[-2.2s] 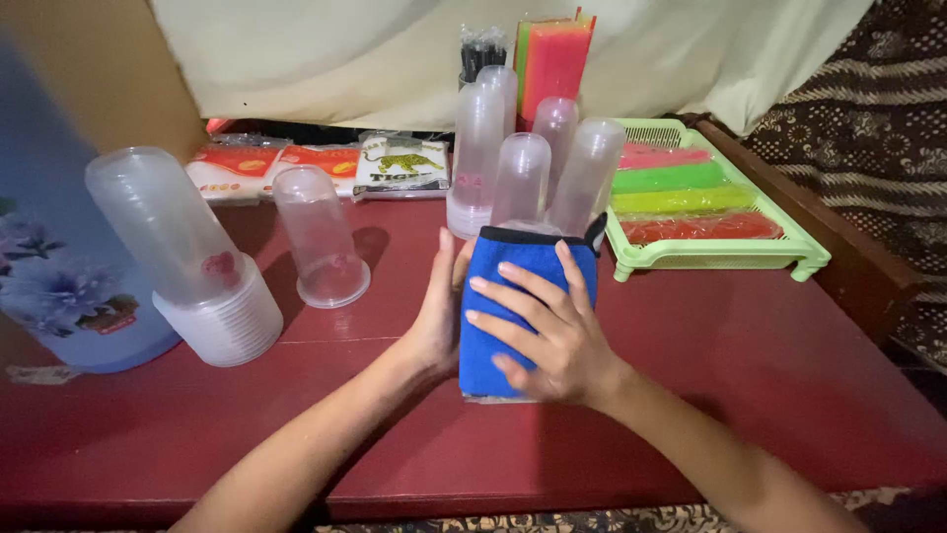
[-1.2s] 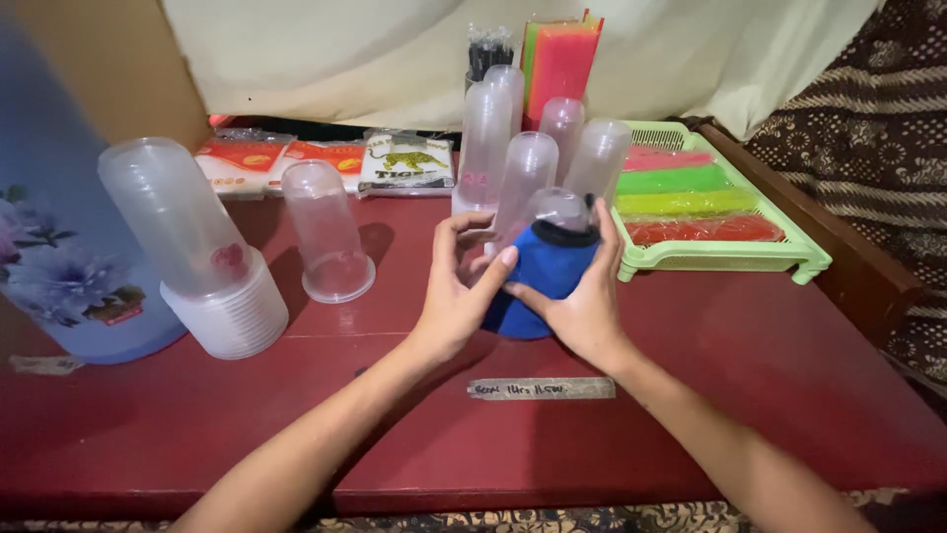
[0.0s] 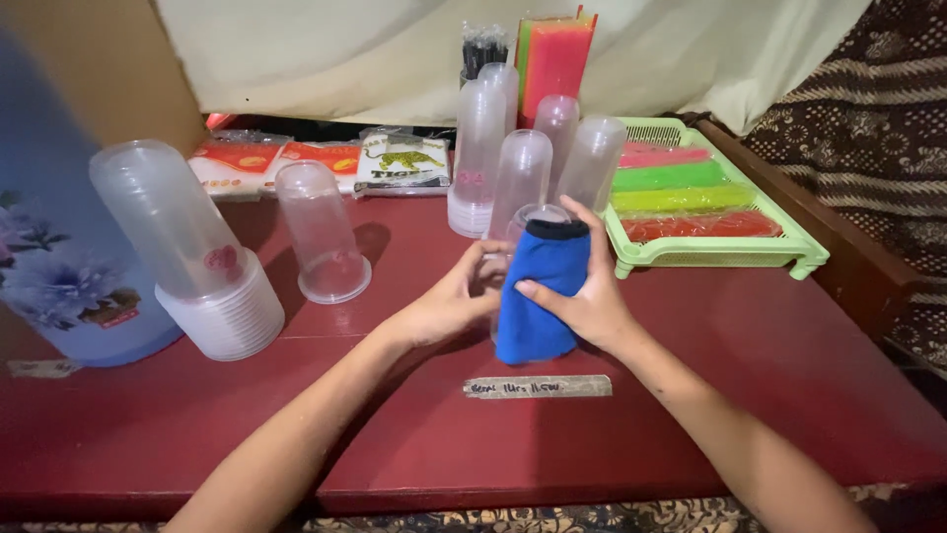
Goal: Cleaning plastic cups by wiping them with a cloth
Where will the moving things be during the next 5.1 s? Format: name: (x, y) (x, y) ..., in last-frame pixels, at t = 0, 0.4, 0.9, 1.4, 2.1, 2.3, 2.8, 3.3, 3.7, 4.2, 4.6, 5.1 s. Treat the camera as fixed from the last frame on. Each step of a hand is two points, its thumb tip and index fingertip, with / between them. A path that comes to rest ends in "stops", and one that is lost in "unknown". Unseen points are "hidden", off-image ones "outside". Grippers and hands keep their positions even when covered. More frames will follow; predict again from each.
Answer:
blue cloth with black trim: (542, 292) (556, 282) (607, 269) (521, 348) (615, 283) (622, 291) (571, 295) (544, 291) (552, 272) (583, 245) (595, 262) (514, 377)
clear plastic cup with pink sticker: (530, 266) (520, 285) (443, 241) (492, 262) (522, 241) (539, 276) (517, 290) (493, 302) (491, 292) (523, 268) (500, 236) (484, 248)
left hand: (519, 302)/(519, 244) (546, 309)/(521, 250) (415, 206)/(434, 240) (502, 237)/(488, 261) (529, 299)/(492, 213) (513, 313)/(533, 245) (514, 322)/(534, 265) (522, 335)/(509, 237) (469, 226)/(473, 234) (510, 309)/(488, 230) (489, 271)/(465, 248) (485, 291)/(460, 258)
right hand: (521, 288)/(568, 199) (546, 255)/(591, 198) (615, 282)/(660, 202) (508, 336)/(549, 240) (684, 211)/(623, 195) (685, 203)/(629, 190) (629, 225)/(604, 266) (545, 354)/(538, 256) (551, 292)/(564, 238) (597, 230)/(600, 218) (602, 299)/(612, 237) (505, 369)/(479, 328)

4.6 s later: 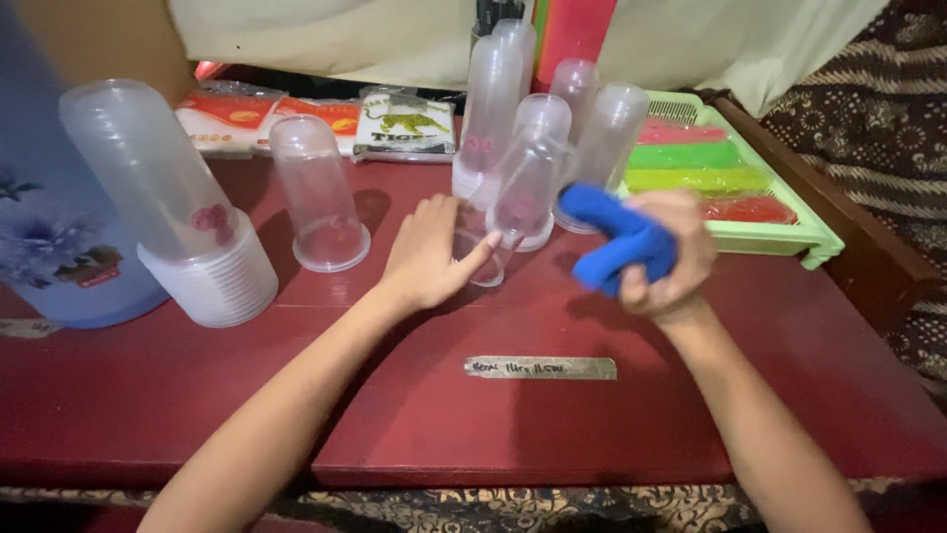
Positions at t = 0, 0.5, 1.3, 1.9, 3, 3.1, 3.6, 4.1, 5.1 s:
blue cloth with black trim: (618, 240) (529, 356) stops
clear plastic cup with pink sticker: (511, 207) (493, 220) (501, 219) (566, 204) (576, 216) (559, 218) (368, 116) (291, 70) (326, 133)
left hand: (498, 245)/(472, 219) (492, 265)/(466, 229) (445, 227)/(458, 204) (526, 306)/(509, 187) (540, 299)/(524, 199) (535, 304)/(522, 213) (392, 133)/(307, 67) (324, 126)/(255, 93) (343, 157)/(278, 114)
right hand: (622, 279)/(635, 214) (516, 349)/(486, 304) (534, 249)/(551, 211) (570, 227)/(568, 200) (589, 239)/(572, 196) (575, 250)/(557, 191) (550, 251)/(577, 190) (539, 251)/(576, 184) (531, 256)/(566, 186)

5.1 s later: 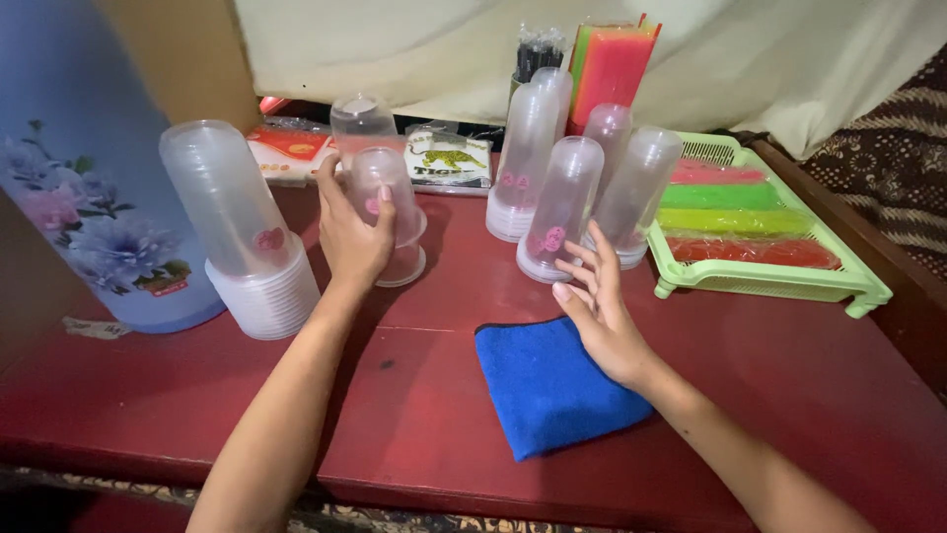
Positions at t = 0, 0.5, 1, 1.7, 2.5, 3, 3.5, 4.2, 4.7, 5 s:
clear plastic cup with pink sticker: (376, 170) (387, 206) (387, 212) (383, 220) stops
left hand: (389, 192)/(336, 153) (395, 185)/(338, 147) (382, 174)/(333, 130) (364, 173)/(346, 135) (353, 168)/(342, 134) (353, 168)/(340, 135) (351, 165)/(340, 135) (349, 167)/(340, 137) (349, 163)/(339, 134) (349, 168)/(343, 146)
right hand: (560, 291)/(597, 225) (558, 294)/(585, 231) (555, 296)/(578, 235) (553, 296)/(571, 239) (553, 298)/(569, 241) (550, 298)/(566, 241) (551, 299)/(565, 242) (549, 300)/(557, 250) stops

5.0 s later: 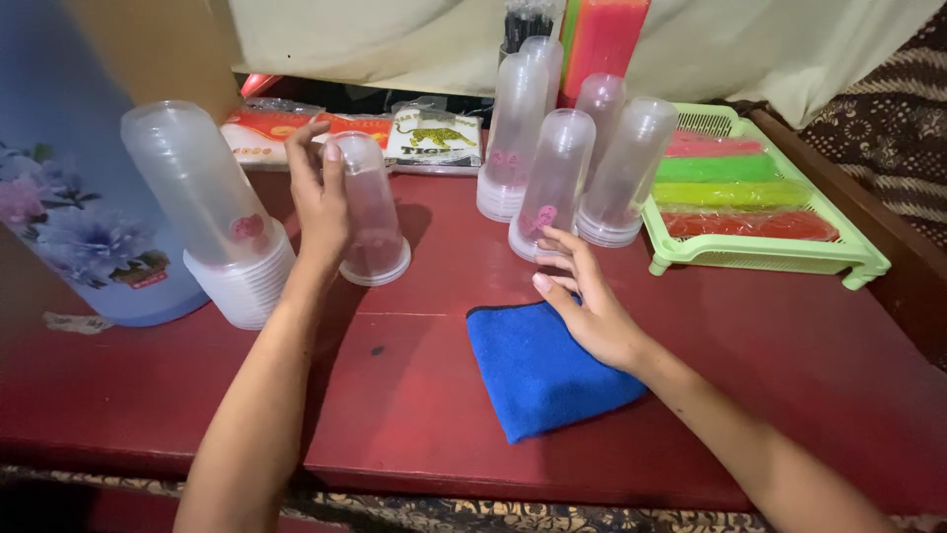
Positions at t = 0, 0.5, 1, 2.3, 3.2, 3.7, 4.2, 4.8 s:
clear plastic cup with pink sticker: hidden hidden hidden (556, 185) (607, 221) (641, 197) (665, 188) (645, 214)
short stack of clear plastic cups: (553, 184) (553, 184) (553, 184) (555, 196) (593, 232) (592, 239) (584, 233) (586, 246)
left hand: (327, 147)/(320, 124) (329, 149)/(338, 130) (328, 155)/(344, 158) (551, 261)/(523, 191) (566, 303)/(556, 196) (573, 303)/(548, 191) (576, 296)/(564, 210) (576, 293)/(562, 210)
right hand: (539, 281)/(546, 231) (536, 280)/(543, 230) (556, 259)/(570, 212) (563, 268)/(597, 200) (578, 241)/(602, 208) (619, 213)/(631, 210) (633, 204)/(682, 160) (621, 241)/(638, 215)

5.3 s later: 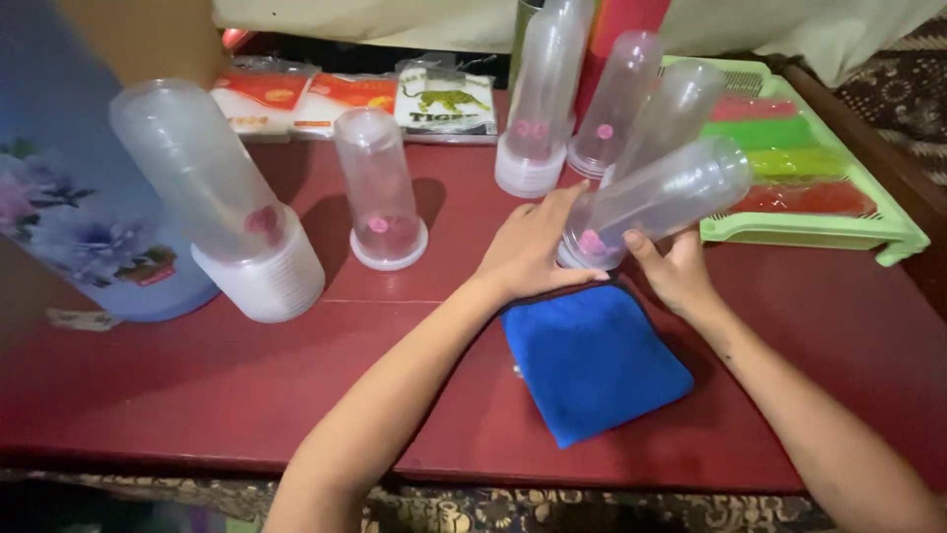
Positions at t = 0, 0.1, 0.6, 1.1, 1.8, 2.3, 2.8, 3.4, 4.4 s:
blue cloth with black trim: (592, 360) (592, 360) (592, 360) (592, 360) (592, 360) (592, 360) (592, 360) (597, 372) (660, 201)
clear plastic cup with pink sticker: (658, 200) (656, 199) (651, 196) (804, 168) (644, 222) (657, 201) (580, 192) (484, 194) (510, 250)
short stack of clear plastic cups: (629, 219) (627, 214) (625, 212) (613, 207) (599, 154) (631, 168) stops
left hand: (600, 285)/(592, 180) (597, 283)/(588, 181) (599, 284)/(582, 183) (598, 274)/(582, 182) (597, 233)/(543, 201) (567, 283)/(539, 185) (528, 176)/(509, 155) (431, 135)/(473, 149) (479, 162)/(523, 188)
right hand: (627, 235)/(643, 202) (614, 239)/(636, 204) (612, 243)/(641, 204) (734, 206)/(818, 138) (659, 261)/(639, 193) (648, 222)/(645, 197) (562, 364)/(533, 278) (561, 369)/(525, 338) (692, 217)/(691, 162)

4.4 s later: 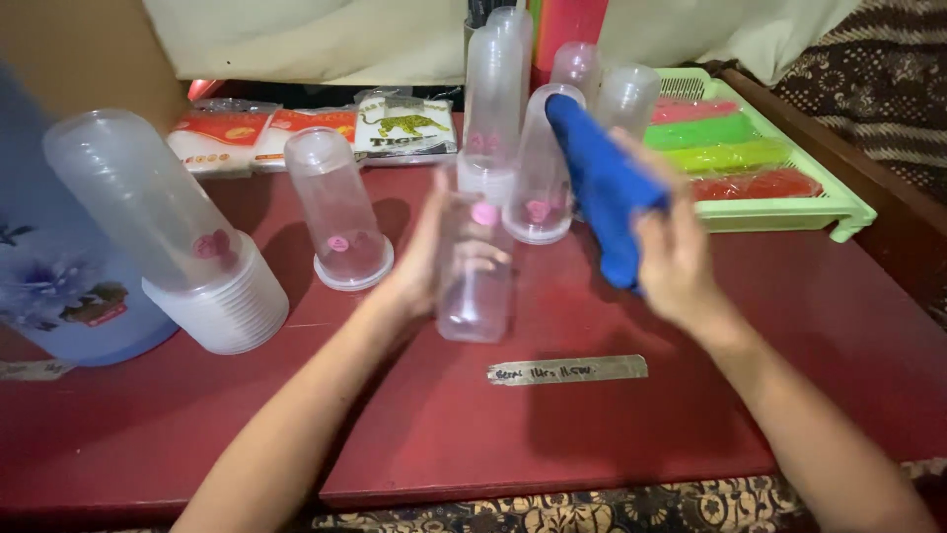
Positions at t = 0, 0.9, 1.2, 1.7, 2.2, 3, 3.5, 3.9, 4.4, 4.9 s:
blue cloth with black trim: (607, 190) (531, 283) (510, 269) (536, 256) (559, 241) (542, 254) (533, 260) (546, 255) stops
clear plastic cup with pink sticker: (476, 259) (467, 245) (464, 240) (505, 259) (526, 227) (507, 232) (504, 228) (528, 223) stops
left hand: (434, 173)/(484, 198) (445, 213)/(497, 218) (440, 203)/(499, 206) (469, 193)/(493, 205) (520, 233)/(487, 192) (481, 215)/(493, 198) (469, 212)/(488, 204) (501, 225)/(488, 193) (491, 223)/(506, 199) (533, 250)/(499, 210)
right hand: (639, 202)/(632, 150) (523, 396)/(470, 364) (513, 310)/(523, 253) (532, 271)/(529, 226) (554, 254)/(580, 195) (530, 279)/(568, 197) (521, 284)/(564, 203) (535, 272)/(577, 202) (537, 271)/(581, 211) (535, 278)/(567, 213)

